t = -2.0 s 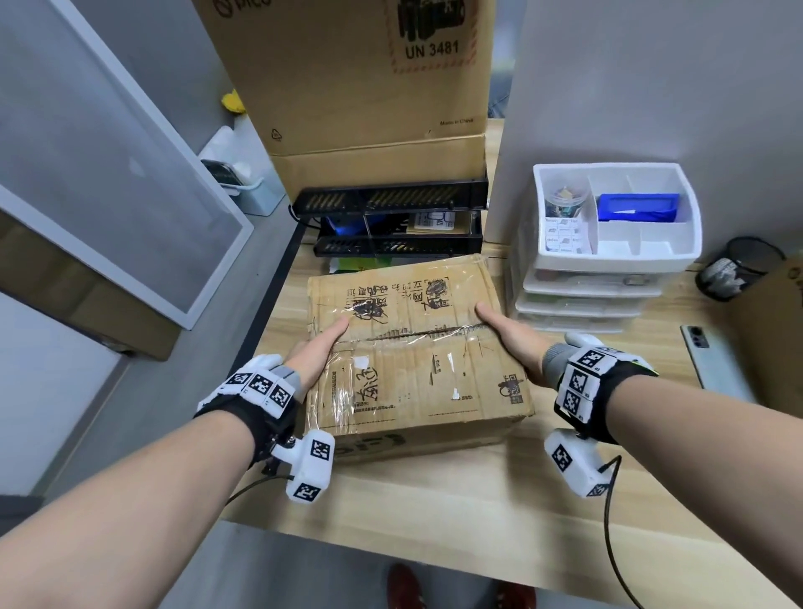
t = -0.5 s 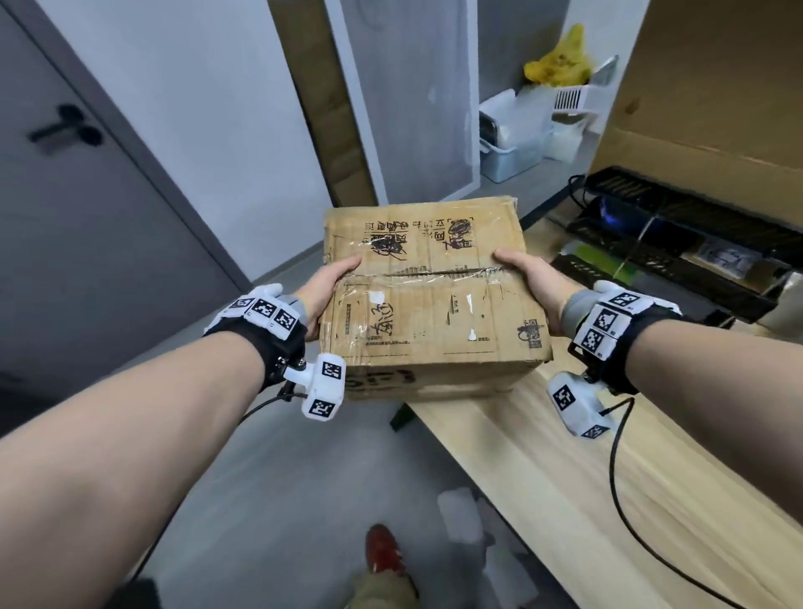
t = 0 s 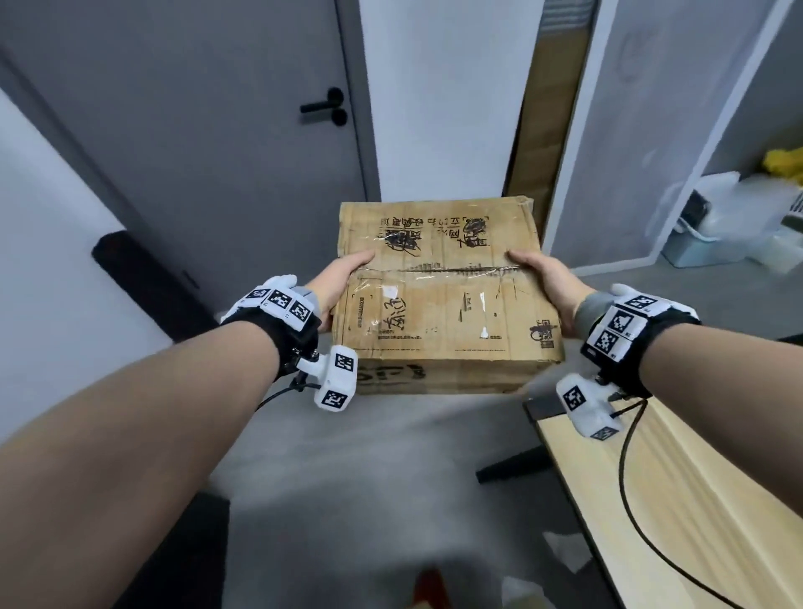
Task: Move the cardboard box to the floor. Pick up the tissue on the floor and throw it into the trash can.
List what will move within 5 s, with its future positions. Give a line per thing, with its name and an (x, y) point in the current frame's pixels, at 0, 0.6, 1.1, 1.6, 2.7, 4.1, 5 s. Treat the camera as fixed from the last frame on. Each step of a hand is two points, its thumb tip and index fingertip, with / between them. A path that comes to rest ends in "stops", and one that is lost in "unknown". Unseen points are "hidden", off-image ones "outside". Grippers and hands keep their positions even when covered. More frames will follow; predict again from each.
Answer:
taped brown cardboard box: (445, 289) (256, 222) (160, 211) (79, 234) (165, 326) (182, 362) (182, 362)
left hand: (376, 253)/(392, 274) (183, 211)/(206, 233) (85, 213)/(115, 234) (14, 245)/(47, 267) (143, 345)/(158, 360) (139, 355)/(149, 376) outside
right hand: (510, 254)/(497, 275) (289, 175)/(287, 195) (176, 165)/(179, 181) (84, 196)/(98, 211) (154, 304)/(168, 309) (153, 323)/(156, 318) outside

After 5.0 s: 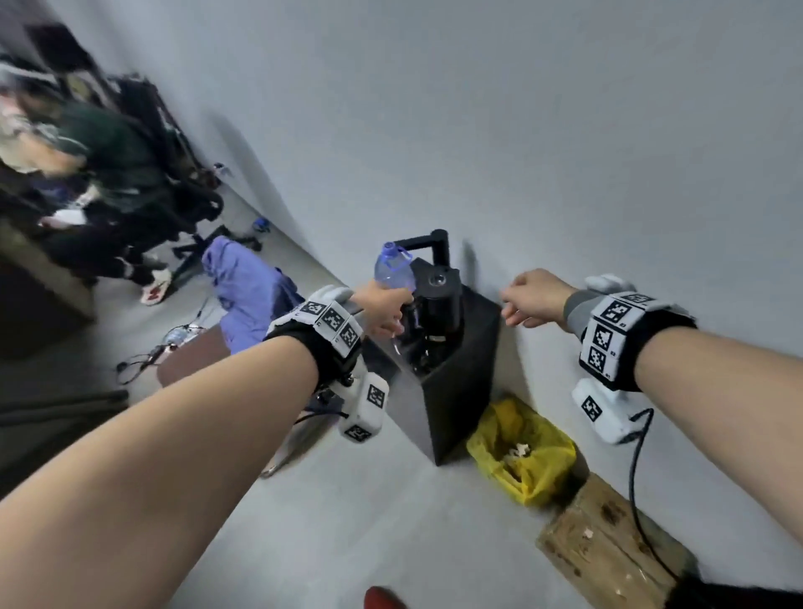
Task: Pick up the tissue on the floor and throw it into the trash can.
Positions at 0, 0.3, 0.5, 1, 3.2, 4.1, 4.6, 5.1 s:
bunch of white tissues: hidden (52, 561) (52, 561) (52, 561) (158, 542) (152, 538) (126, 531) (125, 528)
left hand: (408, 299)/(405, 307) (162, 347)/(162, 354) (25, 402)/(21, 409) outside (130, 594)/(131, 602) (145, 545)/(141, 538) unknown
right hand: (502, 296)/(502, 301) (288, 310)/(287, 313) (173, 339)/(169, 337) (26, 384)/(27, 385) (167, 512)/(171, 505) (174, 499)/(172, 499) stops

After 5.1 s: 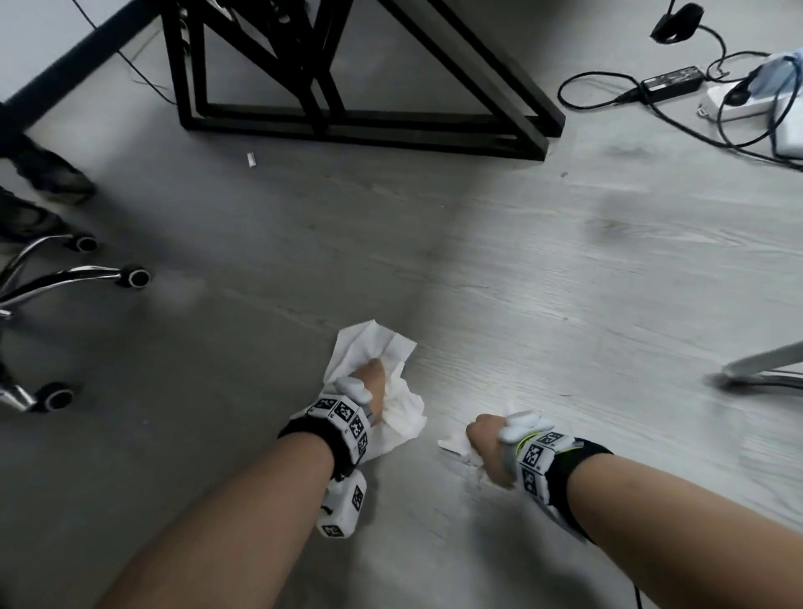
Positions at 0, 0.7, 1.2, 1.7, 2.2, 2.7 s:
bunch of white tissues: (383, 383) (422, 429) (450, 378) hidden hidden hidden
left hand: (374, 396)/(374, 377) (416, 414)/(420, 414) (437, 350)/(441, 367) unknown
right hand: (481, 461)/(474, 444) (445, 443)/(425, 420) (468, 332)/(437, 347) unknown

